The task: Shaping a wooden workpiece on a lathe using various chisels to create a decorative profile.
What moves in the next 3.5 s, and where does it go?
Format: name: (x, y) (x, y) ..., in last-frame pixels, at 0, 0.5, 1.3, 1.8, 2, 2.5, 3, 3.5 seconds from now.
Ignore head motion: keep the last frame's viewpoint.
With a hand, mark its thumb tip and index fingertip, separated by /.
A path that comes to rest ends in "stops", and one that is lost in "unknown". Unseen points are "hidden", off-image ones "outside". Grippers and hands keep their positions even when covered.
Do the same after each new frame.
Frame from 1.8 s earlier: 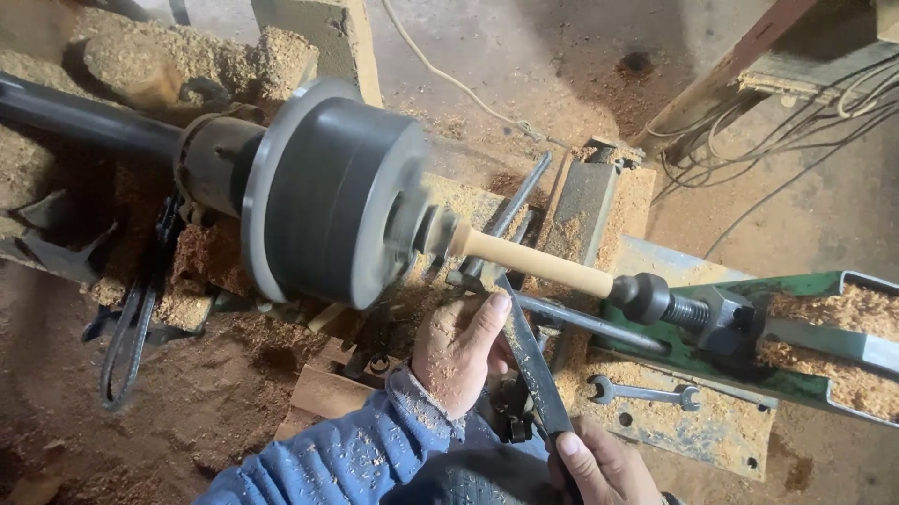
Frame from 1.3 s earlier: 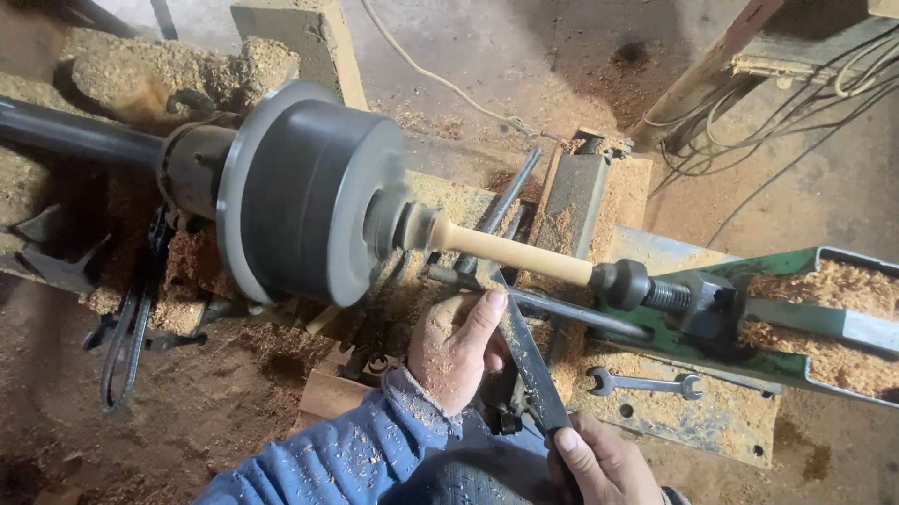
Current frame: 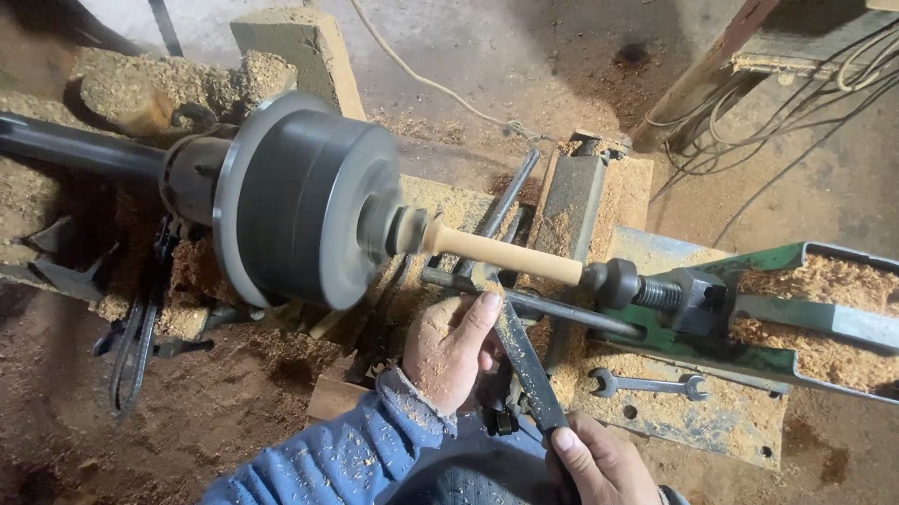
flat dark steel chisel with curved end: (528, 368) (520, 369) (556, 380) (581, 386) (587, 390) (603, 459) outside (702, 447)
left hand: (493, 296)/(506, 324) (485, 291)/(468, 340) (538, 308)/(532, 359) (581, 320)/(557, 382) (589, 325)/(562, 380) (596, 411)/(577, 424) (605, 497)/(611, 473) outside/(611, 496)
right hand: (557, 428)/(560, 461) (546, 424)/(552, 456) (577, 444)/(574, 481) (599, 455)/(598, 494) (605, 459)/(597, 485) (621, 503)/(620, 499) outside/(664, 497) (735, 463)/(730, 445)

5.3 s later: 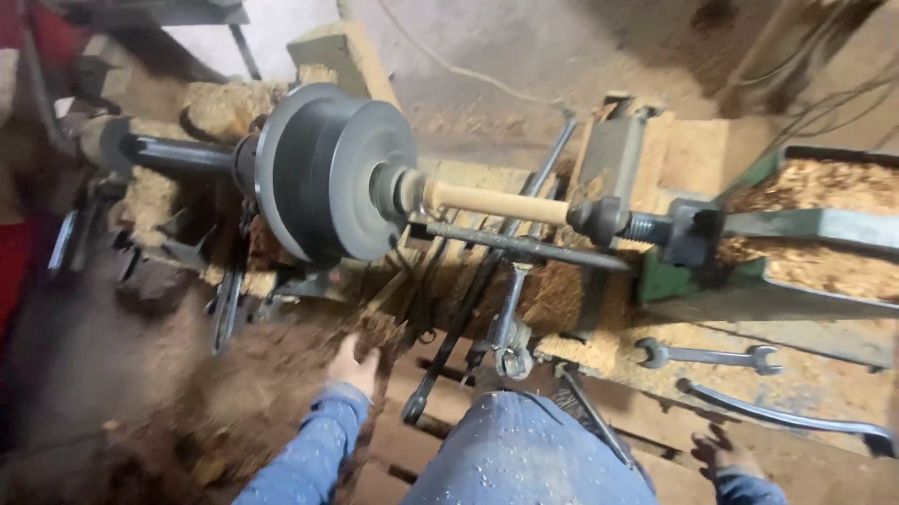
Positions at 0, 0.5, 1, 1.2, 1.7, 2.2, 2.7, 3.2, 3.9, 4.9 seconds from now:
finished turned wooden handle: (374, 304) (381, 287) (348, 323) (385, 375) (419, 419) (479, 351) (501, 246) (511, 250) (528, 248) (529, 251)
left hand: (374, 350)/(357, 336) (378, 314)/(366, 302) (341, 331)/(341, 337) (367, 399)/(373, 389) (390, 473)/(392, 442) (478, 391)/(462, 350) (500, 258)/(489, 239) (506, 253)/(507, 228) (531, 256)/(528, 223) (538, 259)/(536, 226)

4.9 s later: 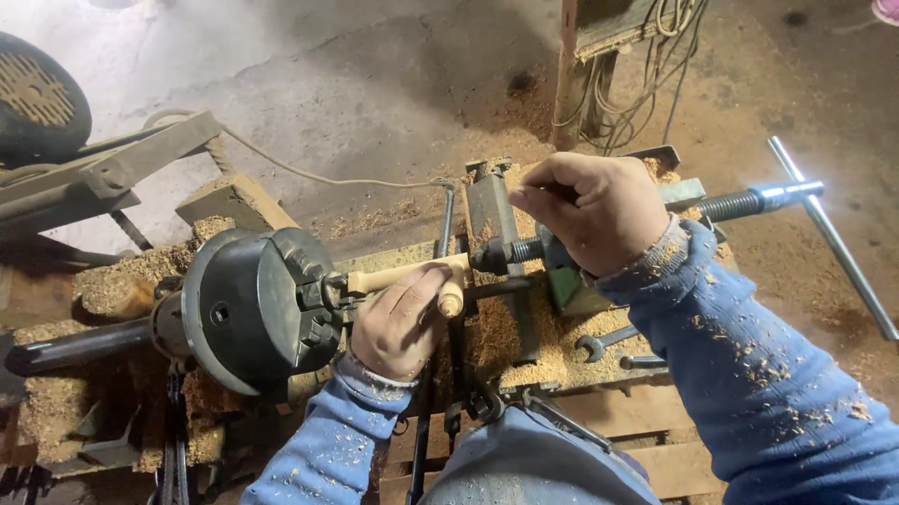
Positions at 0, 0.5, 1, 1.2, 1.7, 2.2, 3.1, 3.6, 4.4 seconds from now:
finished turned wooden handle: (452, 288) (451, 289) (449, 293) (448, 296) (449, 296) (459, 335) (373, 319) (341, 320) (343, 318)
left hand: (462, 292)/(449, 268) (451, 290)/(448, 274) (444, 296)/(448, 276) (442, 297)/(445, 281) (438, 297)/(446, 278) (473, 360)/(450, 328) (377, 318)/(357, 308) (346, 319)/(329, 308) (347, 316)/(330, 305)
right hand: (519, 191)/(518, 188) (512, 185)/(518, 183) (513, 184)/(518, 188) (514, 181)/(515, 186) (517, 180)/(517, 186) (513, 193)/(523, 198) (523, 185)/(543, 198) stops

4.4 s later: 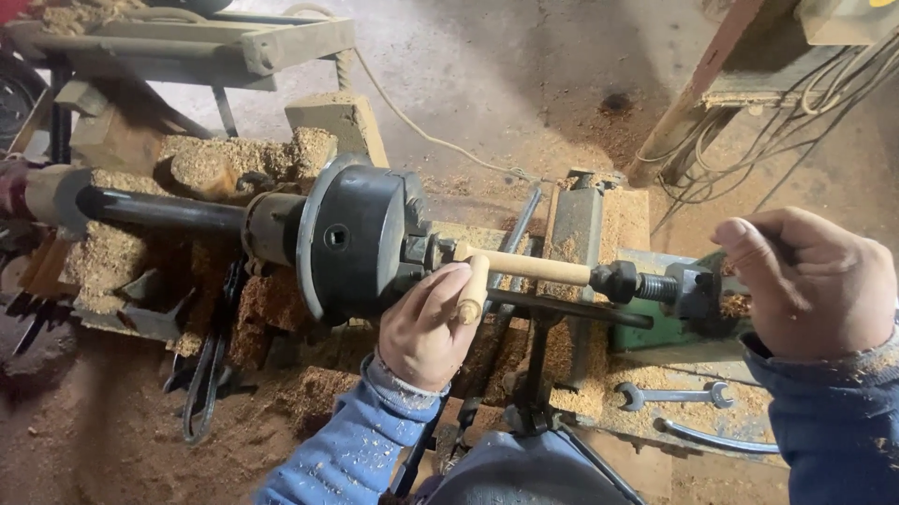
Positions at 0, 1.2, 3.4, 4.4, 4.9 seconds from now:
finished turned wooden handle: (473, 289) (475, 288) (370, 349) (371, 359) (371, 359)
left hand: (477, 288)/(465, 271) (479, 296)/(465, 271) (375, 365)/(366, 361) (306, 255)/(291, 286) (333, 334)/(328, 350)
right hand: (722, 221)/(728, 250) (726, 226)/(731, 246) (769, 245)/(759, 228) (724, 229)/(729, 251) (725, 238)/(731, 253)

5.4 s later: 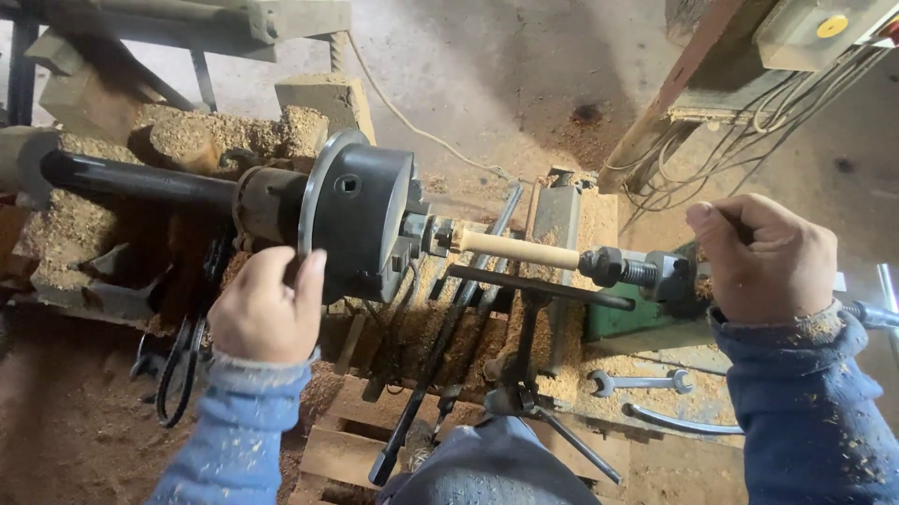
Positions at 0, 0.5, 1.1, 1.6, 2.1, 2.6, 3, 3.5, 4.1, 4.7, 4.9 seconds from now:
left hand: (312, 255)/(299, 279) (327, 305)/(320, 327) (318, 289)/(306, 309) (338, 364)/(328, 346) (349, 462)/(346, 452) (383, 477)/(387, 468) (450, 470)/(440, 458) (461, 488)/(458, 480) (398, 495)/(410, 478) (419, 448)/(416, 433) (431, 462)/(430, 448)
right hand: (699, 209)/(700, 225) (703, 209)/(703, 225) (698, 205)/(700, 228) (704, 200)/(709, 231) (731, 225)/(725, 254) (636, 477)/(633, 500) (627, 462)/(621, 464) (628, 431)/(623, 429) (638, 430)/(628, 433) outside outside

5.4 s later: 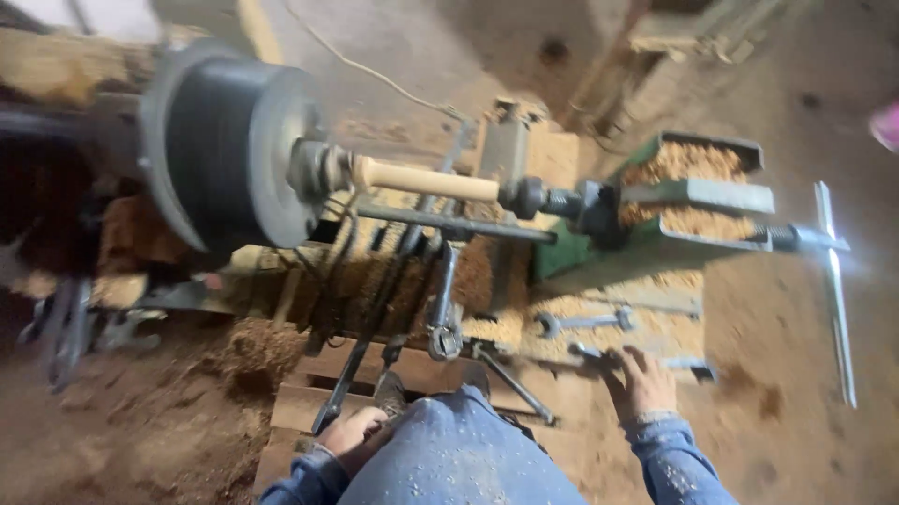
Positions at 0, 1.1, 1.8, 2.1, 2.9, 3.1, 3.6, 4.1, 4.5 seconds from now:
flat dark steel chisel with curved end: (642, 362) (505, 403) (423, 311) (429, 300) (438, 294) (439, 294) (438, 294) (433, 300) (424, 298)
left hand: (395, 426)/(388, 418) (463, 446)/(471, 392) (375, 340)/(370, 363) (390, 321)/(375, 351) (399, 325)/(383, 345) (400, 326)/(384, 345) (398, 325)/(379, 345) (387, 326)/(376, 342) (393, 327)/(393, 321)
right hand: (608, 375)/(612, 349) (535, 400)/(536, 371) (459, 259)/(457, 285) (472, 244)/(465, 274) (477, 227)/(464, 267) (478, 229)/(464, 269) (475, 230)/(463, 266) (445, 268)/(460, 289) (418, 257)/(405, 243)

